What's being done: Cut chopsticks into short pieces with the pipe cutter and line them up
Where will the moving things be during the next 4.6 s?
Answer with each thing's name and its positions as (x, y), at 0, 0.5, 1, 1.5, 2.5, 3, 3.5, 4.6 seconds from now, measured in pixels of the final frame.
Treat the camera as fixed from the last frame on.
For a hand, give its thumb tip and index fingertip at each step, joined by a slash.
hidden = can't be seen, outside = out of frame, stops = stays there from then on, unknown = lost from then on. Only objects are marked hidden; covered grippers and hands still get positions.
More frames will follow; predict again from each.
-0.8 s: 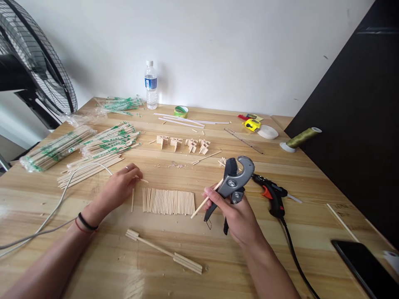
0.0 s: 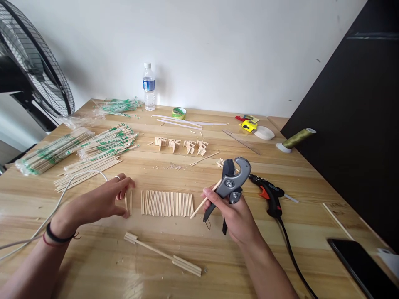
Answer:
gray pipe cutter: (229, 185) (229, 185) (229, 184) (229, 186) (229, 184) (231, 183) (231, 182) (219, 189)
long wooden chopstick: (206, 199) (206, 199) (206, 199) (206, 200) (206, 198) (208, 197) (209, 197) (194, 206)
short chopstick piece: (126, 202) (137, 201) (140, 201) (140, 203) (140, 203) (140, 201) hidden hidden
short chopstick piece: (131, 203) (140, 201) (142, 201) (142, 203) (143, 203) (143, 201) hidden hidden
left hand: (127, 207)/(132, 193) (135, 208)/(145, 193) (140, 210)/(151, 191) (138, 209)/(150, 191) (143, 209)/(155, 192) (142, 210)/(154, 190) (165, 233)/(167, 219) (184, 228)/(183, 230)
right hand: (205, 188)/(204, 198) (204, 188)/(205, 199) (205, 188)/(203, 196) (206, 186)/(204, 199) (206, 187)/(206, 199) (207, 186)/(205, 198) (207, 185)/(207, 199) (194, 197)/(195, 205)

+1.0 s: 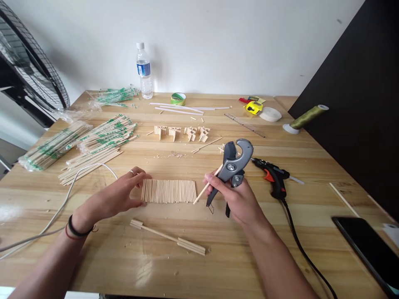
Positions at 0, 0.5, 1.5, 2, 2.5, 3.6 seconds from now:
gray pipe cutter: (231, 169) (231, 170) (231, 168) (234, 167) (234, 167) (221, 174)
long wooden chopstick: (208, 184) (208, 185) (209, 184) (211, 183) (211, 183) (196, 192)
left hand: (144, 199)/(153, 181) (142, 198)/(153, 181) (147, 198)/(157, 181) (146, 199)/(156, 179) (168, 218)/(170, 206) (187, 213)/(186, 215)
right hand: (207, 174)/(206, 182) (208, 172)/(206, 185) (208, 173)/(208, 185) (209, 172)/(207, 184) (209, 171)/(210, 185) (196, 183)/(197, 191)

